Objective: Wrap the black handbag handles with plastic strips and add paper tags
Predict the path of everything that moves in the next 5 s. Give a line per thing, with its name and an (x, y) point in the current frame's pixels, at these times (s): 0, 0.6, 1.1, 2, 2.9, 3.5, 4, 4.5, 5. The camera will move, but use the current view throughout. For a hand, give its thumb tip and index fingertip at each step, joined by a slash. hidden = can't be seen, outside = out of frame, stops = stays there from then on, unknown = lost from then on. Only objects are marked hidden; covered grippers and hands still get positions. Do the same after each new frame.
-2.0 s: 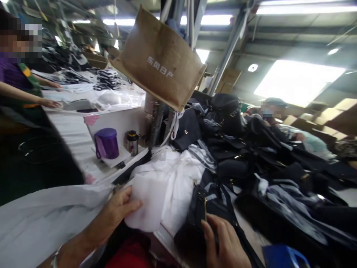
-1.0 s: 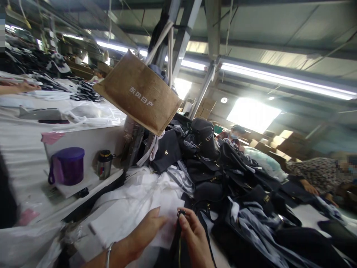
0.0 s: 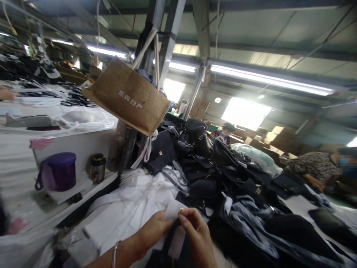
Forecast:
black handbag with gold zipper: (176, 246) (173, 247) (173, 250) (183, 257) (183, 254) (183, 252) (186, 256) (194, 267) outside
white wrapping sheet: (175, 226) (174, 221) (182, 226) (182, 233) (184, 231) (185, 223) (185, 226) (190, 231) (199, 240)
left hand: (181, 220)/(185, 219) (179, 224)/(187, 222) (186, 224)/(193, 223) (187, 229)/(192, 229) (187, 222)/(193, 224) (187, 222)/(191, 226) (192, 221)/(193, 232) (195, 227)/(193, 233) (196, 242)/(200, 248)
right hand: (182, 215)/(182, 215) (186, 210)/(184, 210) (190, 213)/(189, 208) (191, 219)/(187, 223) (196, 226)/(188, 218) (189, 219)/(187, 226) (191, 216)/(191, 226) (196, 225)/(192, 223) (200, 236)/(199, 230)

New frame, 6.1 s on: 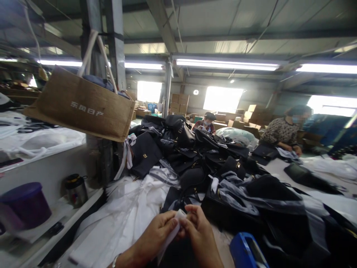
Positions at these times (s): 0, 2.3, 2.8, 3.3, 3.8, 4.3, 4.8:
black handbag with gold zipper: (178, 249) (187, 256) (184, 251) (174, 241) (173, 239) (176, 237) (174, 232)
white wrapping sheet: (174, 227) (170, 218) (171, 216) (169, 218) (172, 216) (173, 216) (161, 218)
left hand: (181, 217)/(187, 227) (176, 216)/(174, 225) (176, 212)/(175, 224) (174, 211)/(176, 221) (175, 216)/(177, 222) (176, 214)/(179, 222) (164, 205)/(171, 214)
right hand: (182, 216)/(184, 211) outside outside unknown

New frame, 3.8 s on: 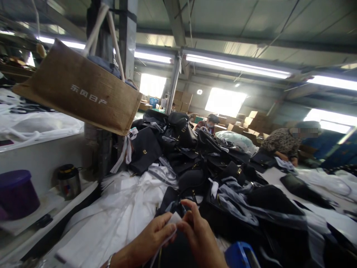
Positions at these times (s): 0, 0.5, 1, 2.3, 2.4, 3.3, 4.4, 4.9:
black handbag with gold zipper: (174, 249) (178, 248) (175, 241) (184, 248) (183, 248) (187, 255) outside outside
white wrapping sheet: (173, 223) (175, 222) (162, 225) (150, 235) (151, 233) (156, 226) (166, 233) (165, 235)
left hand: (178, 224)/(179, 230) (180, 222)/(181, 230) (166, 210)/(173, 220) (152, 224)/(163, 224) (152, 225)/(163, 222) (162, 225)/(166, 221) (170, 235)/(171, 220) (170, 242)/(166, 247)
right hand: (183, 224)/(180, 205) (180, 223)/(177, 216) (176, 214)/(170, 211) (152, 234)/(156, 233) (152, 234)/(155, 233) (155, 243)/(154, 233) (168, 227)/(164, 232) (227, 259)/(220, 258)

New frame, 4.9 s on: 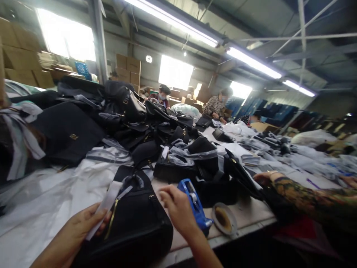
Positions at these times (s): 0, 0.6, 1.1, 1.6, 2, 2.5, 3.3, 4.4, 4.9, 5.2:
black handbag with gold zipper: (134, 223) (128, 221) (117, 223) (58, 255) (52, 256) (68, 245) (83, 249) outside outside outside
white wrapping sheet: (106, 206) (103, 207) (101, 205) (109, 202) (114, 197) (116, 198) (110, 205) (88, 219) stops
left hand: (111, 209)/(111, 214) (109, 206)/(109, 216) (111, 205)/(108, 216) (107, 206)/(107, 213) (107, 207)/(108, 213) (109, 203)/(111, 213) (99, 202)/(110, 206) unknown
right hand: (163, 193)/(159, 196) (205, 213)/(209, 223) (212, 226)/(214, 236) (127, 224)/(122, 224) (109, 207)/(104, 216) (115, 204)/(119, 183) (141, 199)/(140, 193) unknown

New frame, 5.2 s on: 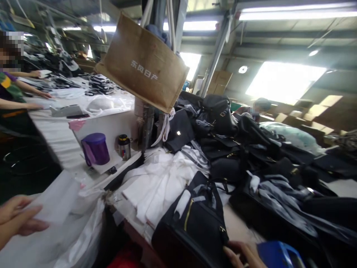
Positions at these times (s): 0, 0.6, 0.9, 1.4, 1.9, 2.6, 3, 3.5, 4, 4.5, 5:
black handbag with gold zipper: (191, 235) (221, 265) (204, 252) (202, 242) (207, 225) (213, 227) (212, 225) (213, 227) (209, 226) stops
white wrapping sheet: hidden (242, 229) (221, 216) (216, 211) (245, 232) (261, 251) (265, 252) (267, 252) (267, 254) (268, 250) (261, 239)

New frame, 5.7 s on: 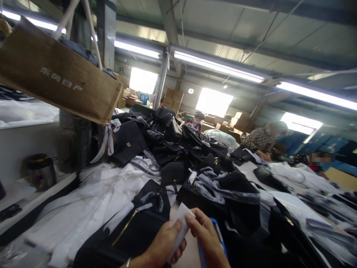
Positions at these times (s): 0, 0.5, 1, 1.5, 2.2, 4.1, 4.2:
black handbag with gold zipper: (134, 231) (133, 230) (134, 232) (134, 232) (144, 229) (136, 226) (136, 225)
white wrapping sheet: (181, 227) (184, 223) (183, 224) (191, 228) (186, 239) (182, 227) (183, 224)
left hand: (184, 216)/(187, 233) (189, 223)/(190, 239) (190, 222)/(191, 227) (188, 231)/(194, 234) (189, 223)/(188, 220) (188, 225)/(186, 237) (189, 224)/(186, 237)
right hand: (187, 214)/(187, 223) (188, 215)/(187, 220) (189, 218)/(189, 218) (196, 225)/(195, 220) (197, 228)/(193, 223) unknown

